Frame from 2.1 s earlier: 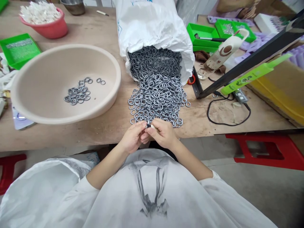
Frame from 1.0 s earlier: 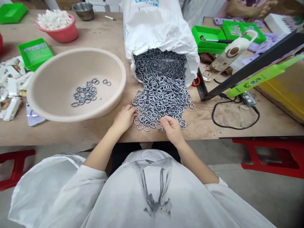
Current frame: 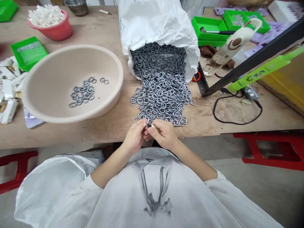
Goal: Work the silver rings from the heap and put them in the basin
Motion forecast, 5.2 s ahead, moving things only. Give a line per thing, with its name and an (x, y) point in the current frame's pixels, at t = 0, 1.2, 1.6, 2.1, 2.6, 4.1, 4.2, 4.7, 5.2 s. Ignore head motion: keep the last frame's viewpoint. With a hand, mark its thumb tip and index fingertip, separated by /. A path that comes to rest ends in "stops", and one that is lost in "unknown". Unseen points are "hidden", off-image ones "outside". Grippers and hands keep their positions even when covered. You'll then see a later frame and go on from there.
small knife with cream handle: (152, 126) (141, 117) (147, 122) (143, 126) (143, 128) (149, 125) (152, 121) (144, 130) (149, 128)
bunch of silver rings: (147, 125) (123, 129) (141, 125) (139, 127) (138, 128) (140, 131) (140, 130) (139, 130) (124, 128)
left hand: (150, 121)/(145, 129) (125, 121)/(128, 123) (142, 121)/(142, 128) (142, 119)/(139, 128) (143, 123)/(140, 132) (143, 121)/(141, 130) (142, 121)/(141, 130) (142, 120)/(139, 130) (128, 119)/(129, 126)
right hand: (149, 128)/(154, 133) (134, 119)/(137, 123) (139, 125)/(139, 119) (140, 128)/(145, 132) (142, 126)/(148, 131) (141, 125)/(142, 123) (143, 123)/(144, 125) (139, 132)/(147, 136) (145, 128)/(150, 128)

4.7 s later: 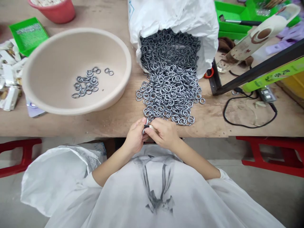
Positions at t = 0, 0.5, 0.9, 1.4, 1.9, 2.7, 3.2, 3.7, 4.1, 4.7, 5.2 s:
small knife with cream handle: (150, 127) (154, 125) (160, 119) (158, 123) (152, 127) (152, 109) (159, 117) (159, 114) (154, 119) (157, 107) (154, 111)
bunch of silver rings: (145, 127) (129, 124) (135, 125) (149, 124) (147, 126) (132, 124) (146, 126) (146, 123) (146, 123) (137, 128) (140, 122)
left hand: (149, 117)/(144, 126) (134, 115)/(134, 122) (137, 116)/(139, 121) (150, 118)/(150, 126) (149, 118)/(147, 127) (137, 114)/(133, 121) (154, 115)/(151, 124) (150, 111)/(148, 121) (150, 112)/(147, 123) (142, 118)/(142, 125) (140, 111)/(143, 116)
right hand: (145, 129)/(152, 133) (150, 125)/(155, 125) (151, 119)/(152, 123) (149, 122)/(147, 119) (149, 128)/(156, 134) (148, 110)/(149, 112) (150, 115)/(150, 121) (148, 115)/(149, 114) (152, 119)/(154, 126) (150, 108)/(154, 108) (142, 114)/(148, 115)

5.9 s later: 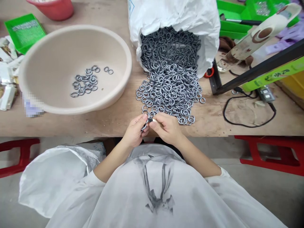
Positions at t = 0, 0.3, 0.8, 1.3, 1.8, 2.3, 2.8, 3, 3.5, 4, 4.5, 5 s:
small knife with cream handle: (153, 120) (154, 121) (147, 110) (152, 113) (156, 117) (153, 123) (145, 109) (145, 107) (157, 115) (153, 121) hidden hidden
bunch of silver rings: (145, 125) (146, 126) (130, 126) (144, 126) (146, 126) (146, 128) (129, 125) (127, 125) (146, 128) (146, 127) (152, 130) (101, 86)
left hand: (150, 115)/(146, 124) (151, 116)/(147, 124) (133, 118)/(137, 118) (145, 114)/(149, 116) (151, 112)/(148, 122) (151, 114)/(148, 122) (133, 117)/(135, 116) (130, 115)/(133, 117) (153, 117)/(151, 123) (152, 115)/(148, 122) (155, 121)/(152, 130) (102, 79)/(100, 84)
right hand: (150, 123)/(154, 128) (149, 124)/(156, 130) (143, 114)/(147, 110) (145, 115)/(144, 114) (150, 119)/(154, 123) (146, 125)/(156, 129) (142, 113)/(146, 110) (144, 109)/(146, 111) (145, 119)/(149, 116) (150, 123)/(158, 128) (162, 106)/(170, 118) (174, 108)/(179, 120)

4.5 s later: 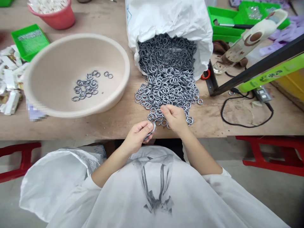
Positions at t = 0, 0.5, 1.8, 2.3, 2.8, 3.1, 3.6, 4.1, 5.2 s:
small knife with cream handle: hidden hidden (191, 106) (198, 103) (202, 101) (201, 101) (202, 100) (207, 99) (199, 99)
bunch of silver rings: (150, 131) (101, 90) hidden hidden hidden hidden hidden hidden hidden
left hand: (153, 123)/(150, 131) (102, 83)/(100, 88) (151, 89)/(150, 87) (154, 86)/(154, 82) (153, 86)/(153, 88) (152, 88)/(153, 88) (149, 87)/(152, 86) (148, 82)/(149, 81) (150, 85)/(151, 78)
right hand: (160, 107)/(168, 119) (172, 110)/(177, 121) (188, 104)/(186, 106) (195, 101)/(193, 103) (201, 103)/(198, 100) (202, 102)/(197, 99) (202, 103)/(198, 101) (207, 102)/(201, 102) (200, 102)/(196, 100)

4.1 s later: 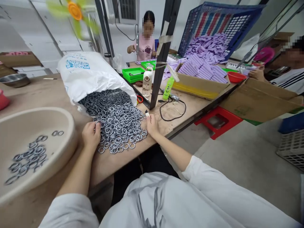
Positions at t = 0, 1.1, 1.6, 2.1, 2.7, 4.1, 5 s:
small knife with cream handle: (148, 115) (144, 117) (144, 117) (143, 117) (142, 116) (126, 146) (123, 160)
left hand: (99, 124)/(102, 122) (102, 125)/(102, 120) (101, 128)/(100, 122) (105, 129)/(106, 127) (97, 126)/(99, 123) (123, 153)/(125, 155) (121, 153)/(121, 163)
right hand: (148, 116)/(147, 118) (145, 118)/(144, 118) (146, 117)/(144, 117) (145, 118)/(144, 118) (144, 117)/(143, 117) (121, 151)/(124, 150) (123, 161)/(127, 166)

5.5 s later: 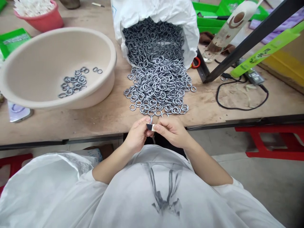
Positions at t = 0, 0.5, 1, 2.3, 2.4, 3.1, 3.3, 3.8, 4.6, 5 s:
small knife with cream handle: (152, 127) (161, 115) (159, 110) (157, 128) (157, 125) (148, 106) (155, 104) (159, 119) (154, 125) (155, 110)
bunch of silver rings: (151, 122) (153, 124) (148, 128) (155, 125) (154, 127) (139, 127) (134, 123) (150, 124) (150, 126) (140, 127)
left hand: (153, 117)/(149, 128) (155, 119)/(154, 129) (151, 125)/(153, 124) (158, 123)/(152, 132) (158, 125)/(153, 137) (141, 124)/(143, 119) (136, 117)/(139, 119) (153, 117)/(150, 128) (156, 119)/(149, 130) (145, 119)/(143, 128)
right hand: (152, 128)/(154, 137) (163, 117)/(158, 119) (152, 113)/(154, 114) (155, 130)/(159, 136) (159, 121)/(163, 130) (146, 107)/(148, 108) (145, 107)/(150, 112) (151, 122)/(150, 118) (151, 128)/(158, 134) (150, 111)/(154, 115)

